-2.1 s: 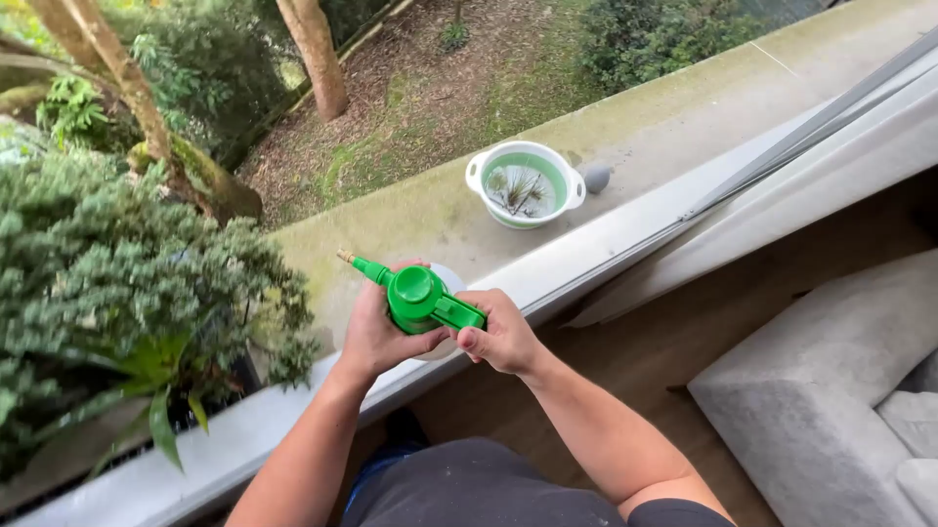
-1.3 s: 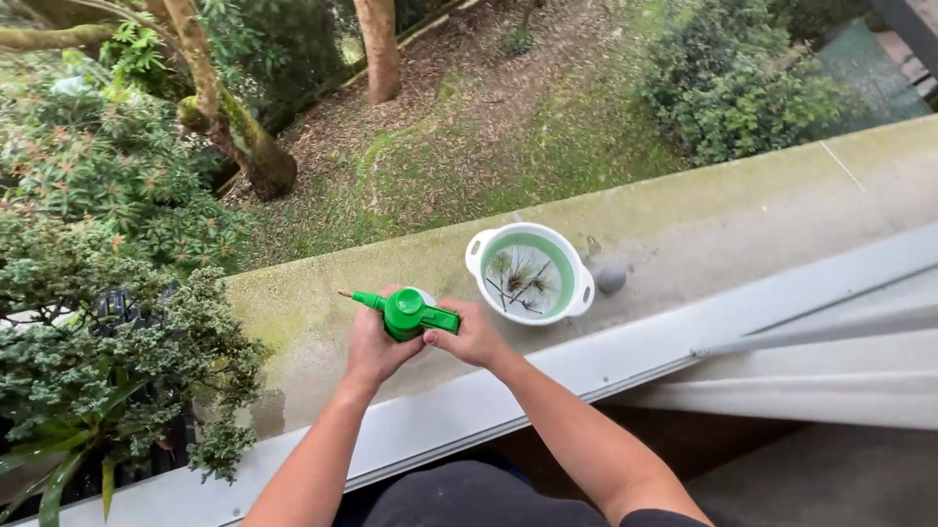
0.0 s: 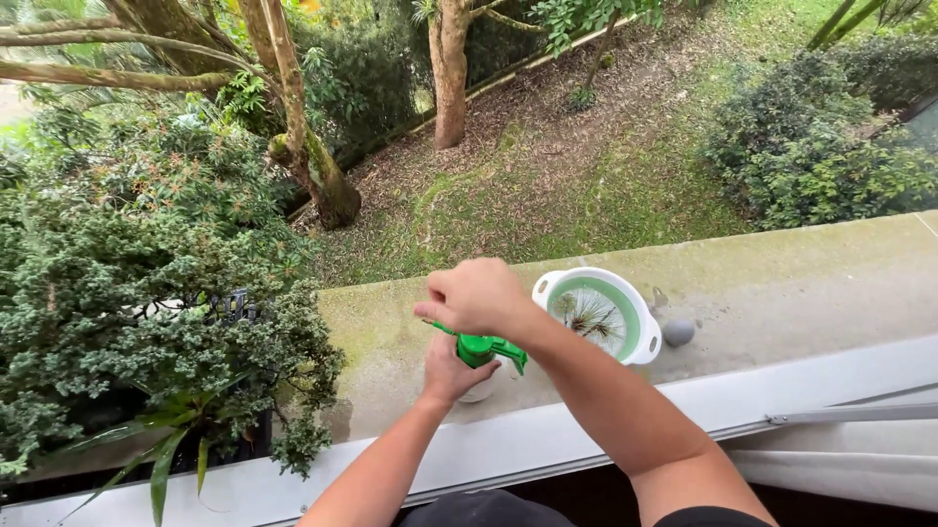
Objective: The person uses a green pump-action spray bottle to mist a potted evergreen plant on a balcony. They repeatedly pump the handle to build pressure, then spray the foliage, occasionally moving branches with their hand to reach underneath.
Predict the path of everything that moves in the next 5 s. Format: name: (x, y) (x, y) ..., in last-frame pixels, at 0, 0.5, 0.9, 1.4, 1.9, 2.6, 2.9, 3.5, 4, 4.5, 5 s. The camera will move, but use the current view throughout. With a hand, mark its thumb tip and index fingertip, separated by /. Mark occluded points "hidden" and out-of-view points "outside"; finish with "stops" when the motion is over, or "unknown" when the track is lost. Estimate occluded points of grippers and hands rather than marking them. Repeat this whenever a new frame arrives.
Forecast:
right hand: (417, 309)/(447, 302) (425, 326)/(450, 321) (424, 311)/(448, 310) (423, 281)/(448, 279) (423, 276)/(456, 282) (422, 286)/(453, 280) (428, 332)/(454, 326) (425, 331)/(450, 329) (424, 338)/(452, 332) stops

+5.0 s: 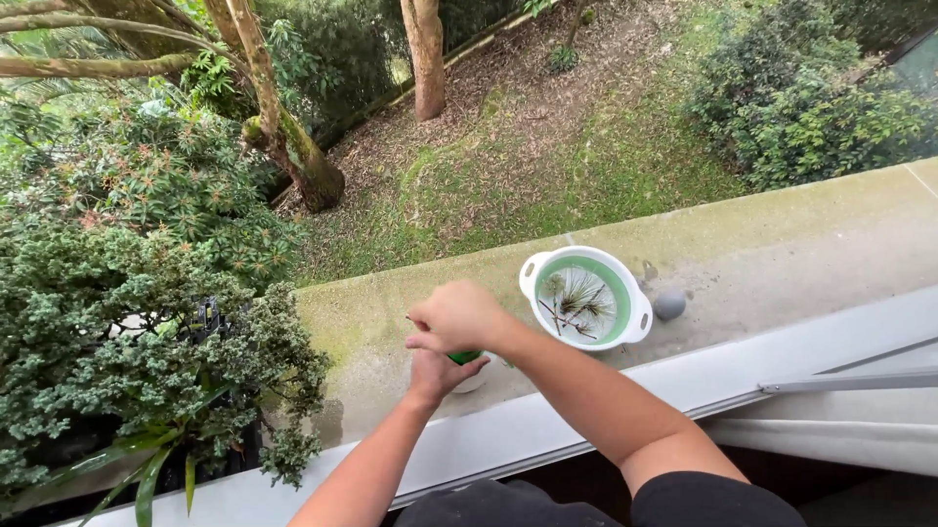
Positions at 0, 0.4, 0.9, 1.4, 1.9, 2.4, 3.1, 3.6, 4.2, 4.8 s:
right hand: (404, 349)/(431, 334) (390, 330)/(415, 308) (392, 325)/(419, 306) (401, 321)/(420, 307) (384, 326)/(422, 313) (400, 331)/(431, 318) (400, 314)/(429, 301) (396, 319)/(423, 305) (394, 322)/(428, 311) (402, 316)/(428, 313)

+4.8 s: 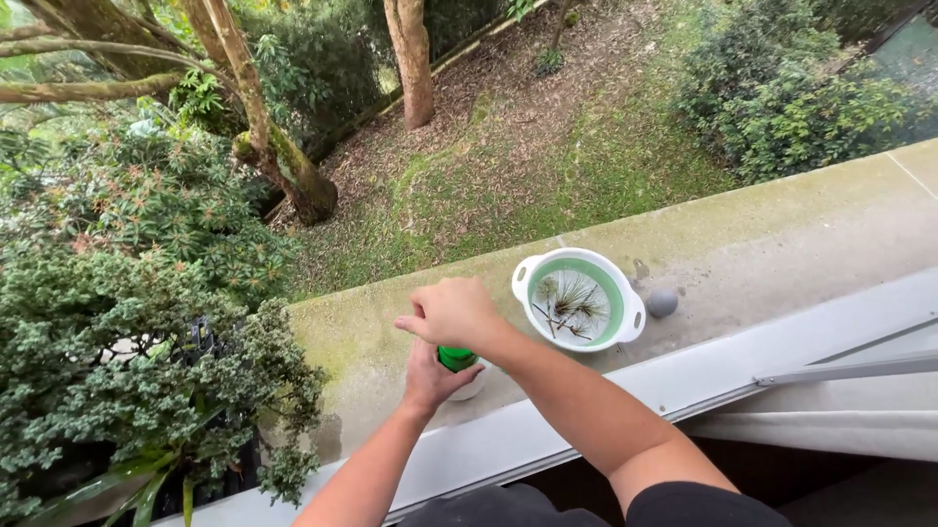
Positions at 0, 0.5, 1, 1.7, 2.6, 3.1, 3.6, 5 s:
left hand: (485, 365)/(450, 329) (453, 381)/(428, 349) (517, 329)/(480, 322) (537, 311)/(491, 313) (531, 309)/(485, 314) (531, 301)/(490, 304) (534, 299)/(491, 300) (515, 322)/(487, 312)
right hand: (398, 324)/(424, 320) (461, 363)/(470, 314) (465, 348)/(474, 337) (461, 351)/(475, 332) (461, 355)/(475, 343) stops

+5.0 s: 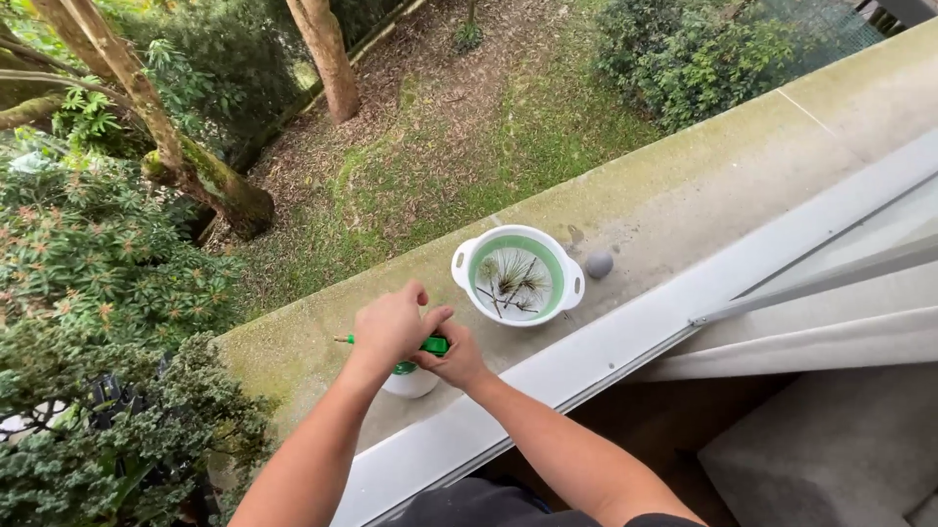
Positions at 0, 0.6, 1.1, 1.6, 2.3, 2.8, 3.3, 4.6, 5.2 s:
green and white pump spray bottle: (407, 367) (385, 353) (369, 371) (324, 452) outside outside outside outside outside
left hand: (451, 310)/(422, 305) (405, 389)/(404, 377) (361, 365)/(386, 385) (354, 503)/(382, 486) outside outside outside outside outside
right hand: (407, 352)/(421, 338) (402, 342)/(396, 325) (391, 381)/(378, 357) (357, 443)/(294, 413) outside outside outside outside outside

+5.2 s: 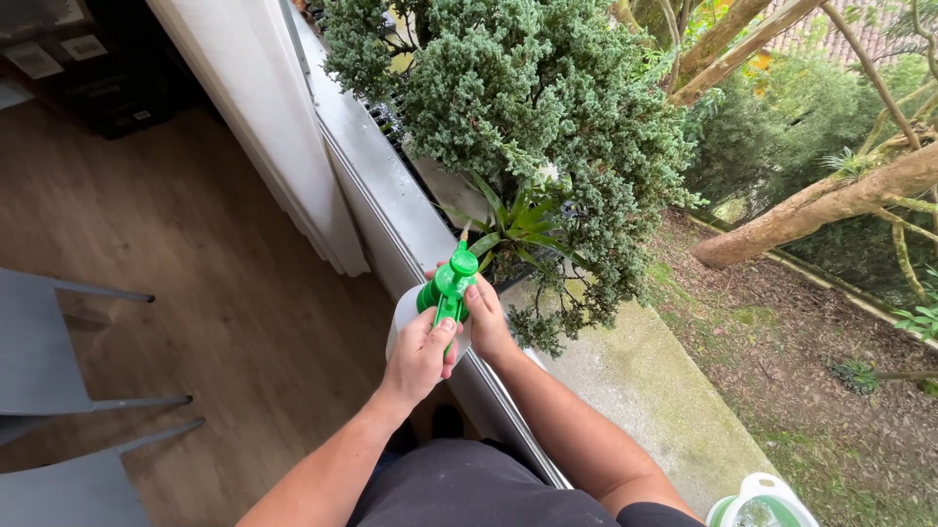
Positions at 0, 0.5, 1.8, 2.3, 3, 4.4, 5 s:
green and white pump spray bottle: (438, 299) (438, 301) (351, 246) (349, 245) (336, 244) (383, 266) (418, 297)
left hand: (449, 319)/(460, 335) (443, 318)/(456, 334) (349, 270)/(356, 284) (347, 263)/(356, 279) (331, 259)/(342, 277) (394, 285)/(386, 315) (429, 314)/(423, 350)
right hand: (470, 290)/(439, 266) (465, 288)/(433, 266) (368, 236)/(360, 216) (364, 232)/(352, 220) (349, 225)/(340, 215) (428, 264)/(400, 235) (453, 232)/(434, 243)

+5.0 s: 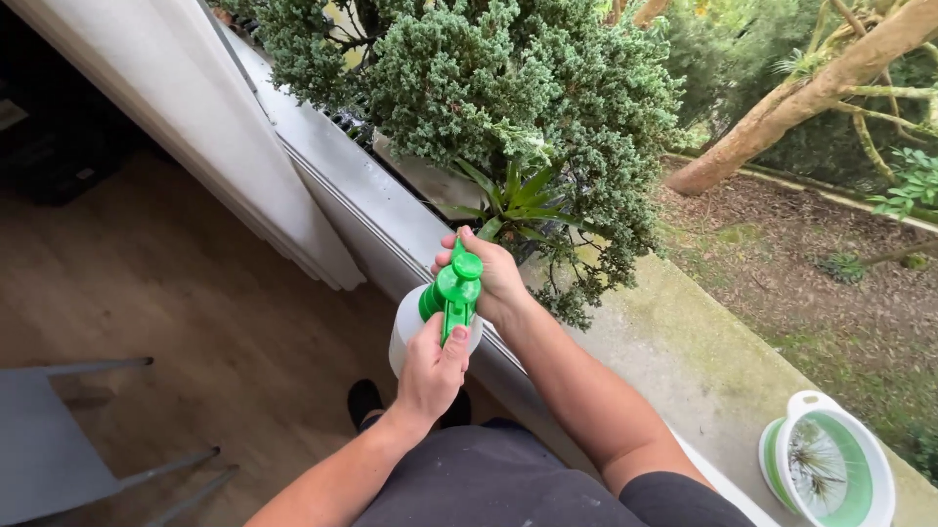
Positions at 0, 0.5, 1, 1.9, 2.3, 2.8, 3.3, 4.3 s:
green and white pump spray bottle: (441, 305) (437, 302) (441, 297) (448, 299) (459, 298) (458, 294) (437, 295) (419, 290)
left hand: (460, 321)/(462, 359) (468, 323)/(465, 351) (448, 320)/(462, 333) (457, 323)/(470, 336) (469, 323)/(482, 339) (464, 322)/(479, 334) (442, 321)/(456, 331) (423, 313)/(439, 325)
right hand: (459, 227)/(441, 243) (460, 223)/(442, 238) (471, 239)/(427, 248) (489, 268)/(430, 271) (495, 270)/(441, 272) (499, 267)/(440, 272) (477, 265)/(419, 270) (453, 257)/(400, 268)

